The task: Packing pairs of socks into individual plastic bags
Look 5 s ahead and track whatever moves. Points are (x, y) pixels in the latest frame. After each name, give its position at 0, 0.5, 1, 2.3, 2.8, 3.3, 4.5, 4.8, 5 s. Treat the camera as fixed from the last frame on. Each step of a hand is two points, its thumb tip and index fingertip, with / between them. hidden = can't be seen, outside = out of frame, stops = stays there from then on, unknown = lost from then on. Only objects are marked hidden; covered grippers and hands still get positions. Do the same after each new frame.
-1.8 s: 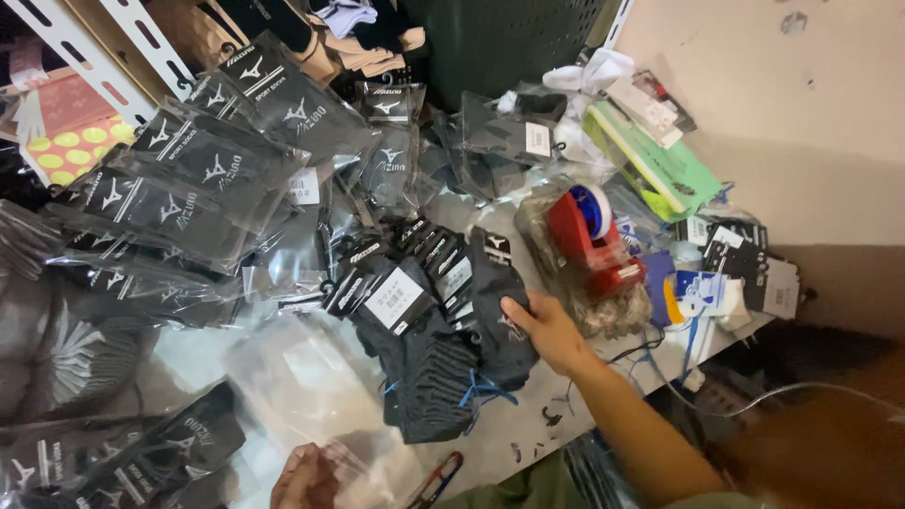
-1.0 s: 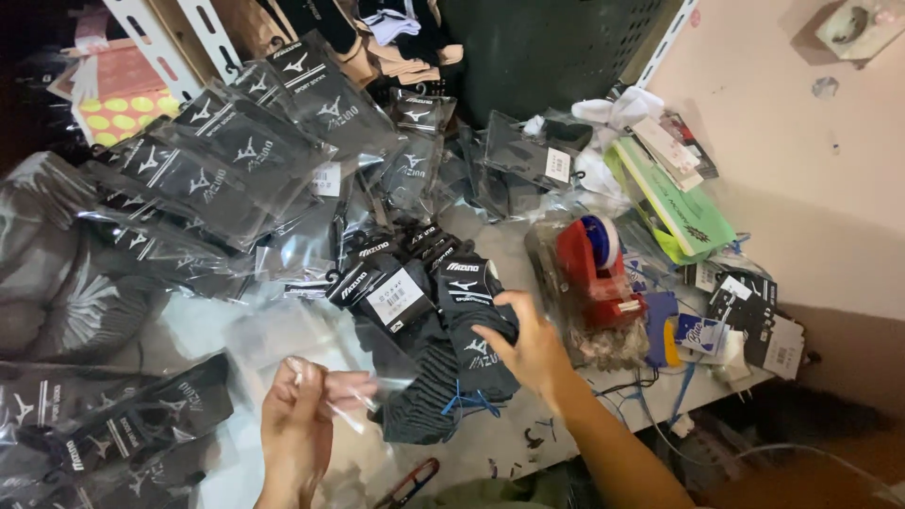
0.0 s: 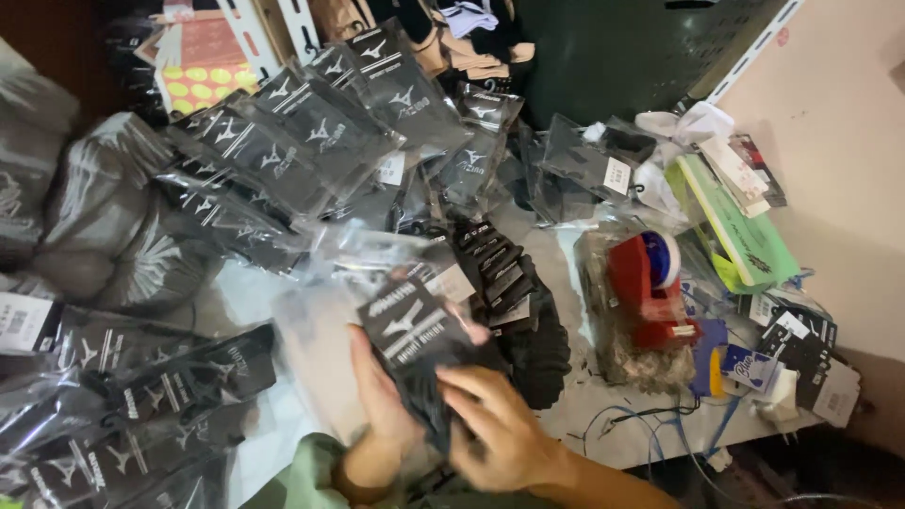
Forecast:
dark grey sock pair with label: (424, 353) (452, 309) (427, 317) (466, 407) (482, 327) (527, 434) (497, 426) (502, 419) (481, 424)
clear plastic bag: (382, 290) (436, 282) (427, 317) (466, 412) (486, 370) (528, 422) (499, 408) (504, 408) (482, 419)
left hand: (370, 339)/(429, 318) (442, 383)/(463, 339) (416, 369)/(456, 340) (476, 408)/(471, 358) (453, 372)/(472, 339) (492, 375)/(516, 362) (485, 394)/(477, 389) (499, 406)/(498, 394) (481, 443)/(450, 361)
right hand: (458, 416)/(451, 404) (443, 382)/(438, 346) (460, 421)/(423, 386) (488, 352)/(484, 345) (549, 412)/(490, 414) (569, 375)/(552, 351) (660, 356)/(656, 375) (572, 404)/(569, 368) (511, 420)/(516, 381)

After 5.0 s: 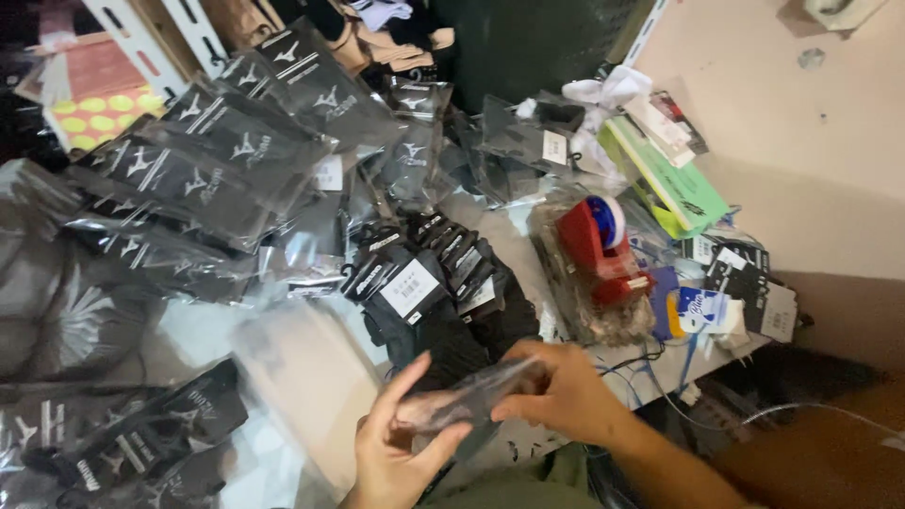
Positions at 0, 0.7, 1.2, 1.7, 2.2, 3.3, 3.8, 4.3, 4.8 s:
dark grey sock pair with label: (467, 410) (501, 139) stops
clear plastic bag: (467, 404) (501, 139) stops
dark grey sock pair with label: (420, 314) (423, 318) (422, 312) (487, 281) (493, 304) (411, 360) (403, 327) (392, 311) (406, 346)
clear plastic bag: hidden (326, 402) (325, 401) (317, 396) (334, 365) (369, 314) (395, 309) (390, 303) (408, 355)
left hand: (469, 429)/(424, 355) (322, 427)/(280, 421) (270, 436)/(267, 442) (324, 432)/(329, 447) (332, 376)/(340, 369) (357, 353)/(411, 319) (364, 358)/(376, 341) (396, 371)/(418, 326) (328, 317)/(341, 307)
right hand: (494, 399)/(493, 361) (456, 381)/(455, 363) (461, 331)/(453, 324) (523, 320)/(518, 301) (502, 312)/(515, 271) (427, 399)/(436, 384) (432, 394)/(387, 367) (422, 401)/(408, 365) outside

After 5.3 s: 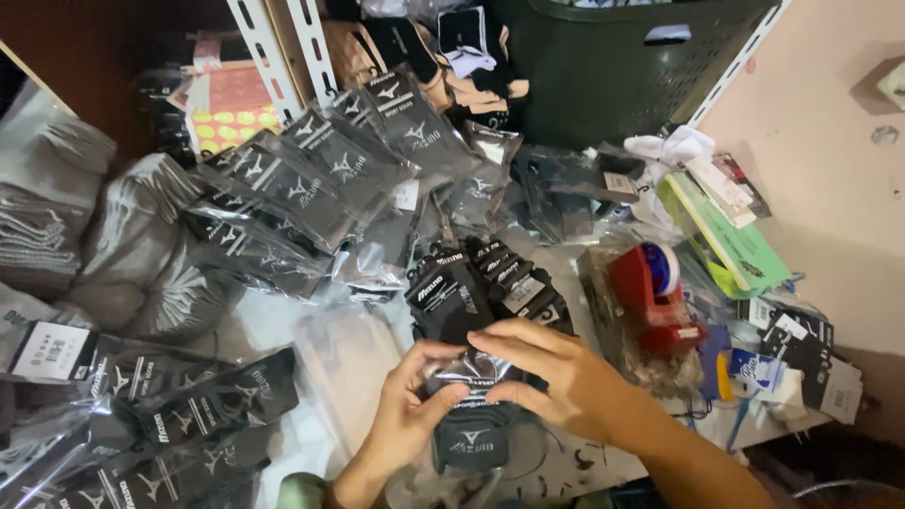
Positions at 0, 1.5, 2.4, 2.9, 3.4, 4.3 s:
dark grey sock pair with label: (471, 410) (515, 420) (503, 418) (501, 447) (514, 432) (534, 162)
clear plastic bag: (471, 413) (515, 420) (502, 400) (507, 424) (515, 423) (534, 162)
left hand: (467, 387)/(461, 357) (479, 444)/(482, 382) (449, 372)/(469, 386) (499, 411)/(489, 413) (515, 439)/(492, 372) (321, 423)/(292, 407)
right hand: (493, 399)/(472, 338) (570, 410)/(554, 382) (666, 316)/(668, 316) (705, 353)/(695, 357) (534, 431)/(557, 368) (555, 392)/(559, 371)

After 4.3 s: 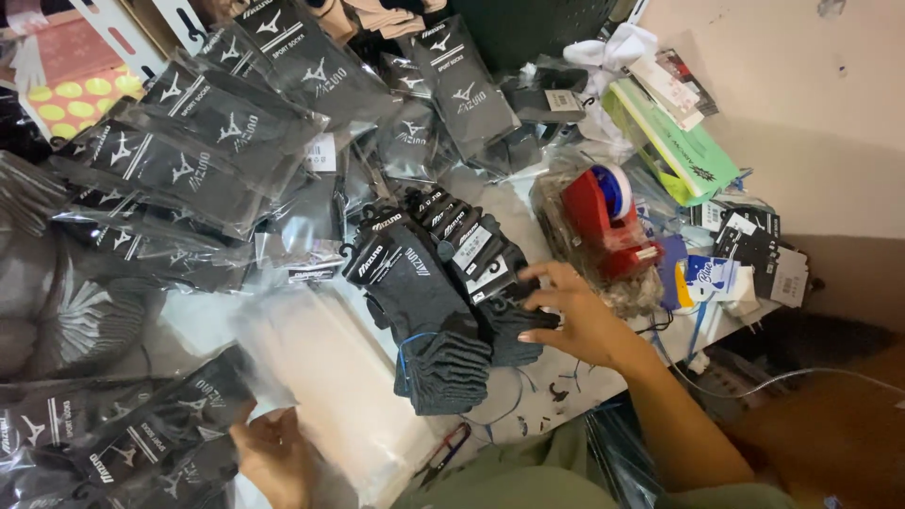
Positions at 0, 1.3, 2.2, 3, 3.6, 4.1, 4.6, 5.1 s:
dark grey sock pair with label: (506, 304) (569, 184) (501, 322) (501, 354) (463, 389) (467, 379) (455, 369) (467, 353)
clear plastic bag: (332, 389) (314, 391) (338, 367) (318, 353) (311, 349) (336, 332) (349, 310) (330, 295)
left hand: (290, 414)/(253, 405) (281, 396)/(285, 403) (348, 358)/(349, 366) (301, 355)/(310, 363) (298, 334)/(319, 330) (352, 335)/(376, 317) (352, 325)/(359, 351) (335, 317)/(334, 295)
right hand: (522, 340)/(524, 318) (595, 194)/(582, 171) (497, 329)/(498, 301) (522, 376)/(513, 313) (482, 408)/(451, 363) (491, 398)/(462, 350) (476, 389)/(450, 342) (490, 372)/(467, 325)

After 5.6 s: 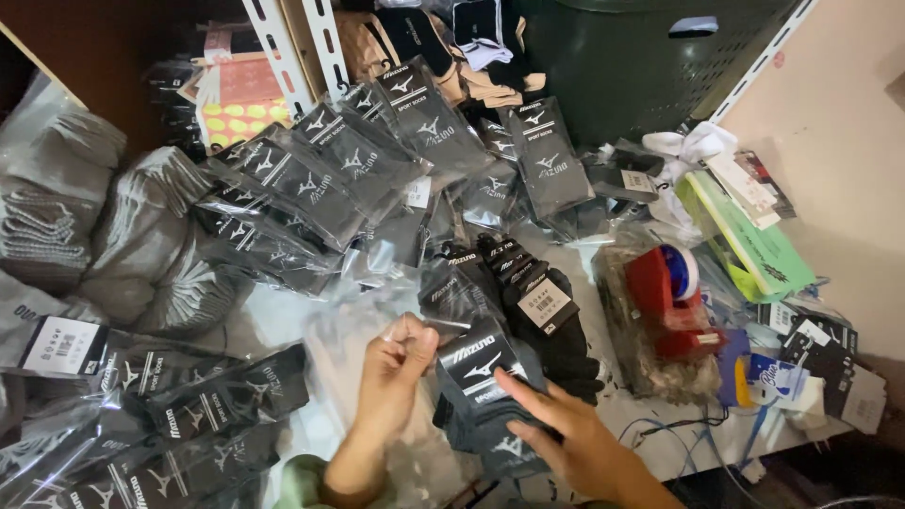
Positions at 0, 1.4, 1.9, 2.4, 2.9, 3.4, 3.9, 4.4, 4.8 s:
dark grey sock pair with label: (495, 400) (499, 395) (490, 317) (477, 361) (493, 381) (472, 402) (508, 436) (514, 440) (580, 400)
clear plastic bag: (410, 332) (486, 324) (485, 298) (477, 368) (493, 389) (471, 409) (508, 439) (514, 443) (572, 406)
left hand: (430, 339)/(425, 359) (462, 369)/(502, 353) (483, 393)/(470, 335) (452, 357)/(499, 342) (417, 340)/(465, 327) (460, 352)/(459, 325) (516, 397)/(514, 366) (524, 399)/(524, 368) (542, 442)/(544, 407)
right hand: (521, 419)/(500, 371) (508, 418)/(515, 370) (491, 396)/(487, 363) (493, 457)/(480, 386) (553, 494)/(519, 458) (505, 487)/(490, 461) (533, 358)/(535, 349) (547, 374)/(559, 382) (653, 339)/(660, 324)

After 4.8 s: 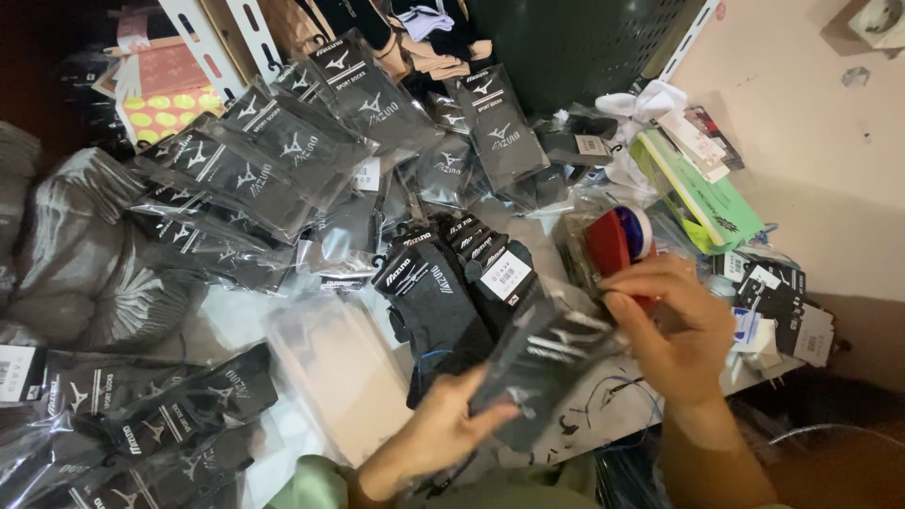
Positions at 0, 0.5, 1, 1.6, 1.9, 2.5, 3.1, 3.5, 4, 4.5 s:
dark grey sock pair with label: (544, 368) (573, 419) (508, 433) (499, 423) (503, 416) (496, 129) (454, 101) stops
clear plastic bag: (537, 375) (573, 419) (509, 415) (498, 405) (505, 399) (496, 129) (454, 101) stops
dark grey sock pair with label: (438, 311) (438, 311) (438, 311) (438, 311) (438, 311) (438, 311) (433, 309) (476, 297) (504, 340) (503, 340)
clear plastic bag: hidden hidden hidden hidden hidden hidden (351, 389) (340, 393) (337, 387) (352, 359)
left hand: (514, 412)/(514, 378) (509, 404)/(507, 345) (474, 369)/(492, 385) (488, 383)/(479, 386) (497, 384)/(487, 382) (378, 371)/(343, 334) (329, 410)/(285, 399) (286, 405)/(275, 413) (314, 408)/(312, 416) (371, 354)/(373, 360)
right hand: (609, 301)/(614, 285) (606, 416)/(615, 375) (566, 351)/(547, 349) (658, 312)/(650, 319) (607, 351)/(595, 359) (531, 255)/(579, 193) (480, 376)/(473, 373) (562, 322)/(542, 303) (513, 325)/(516, 309) (496, 338)/(506, 307)

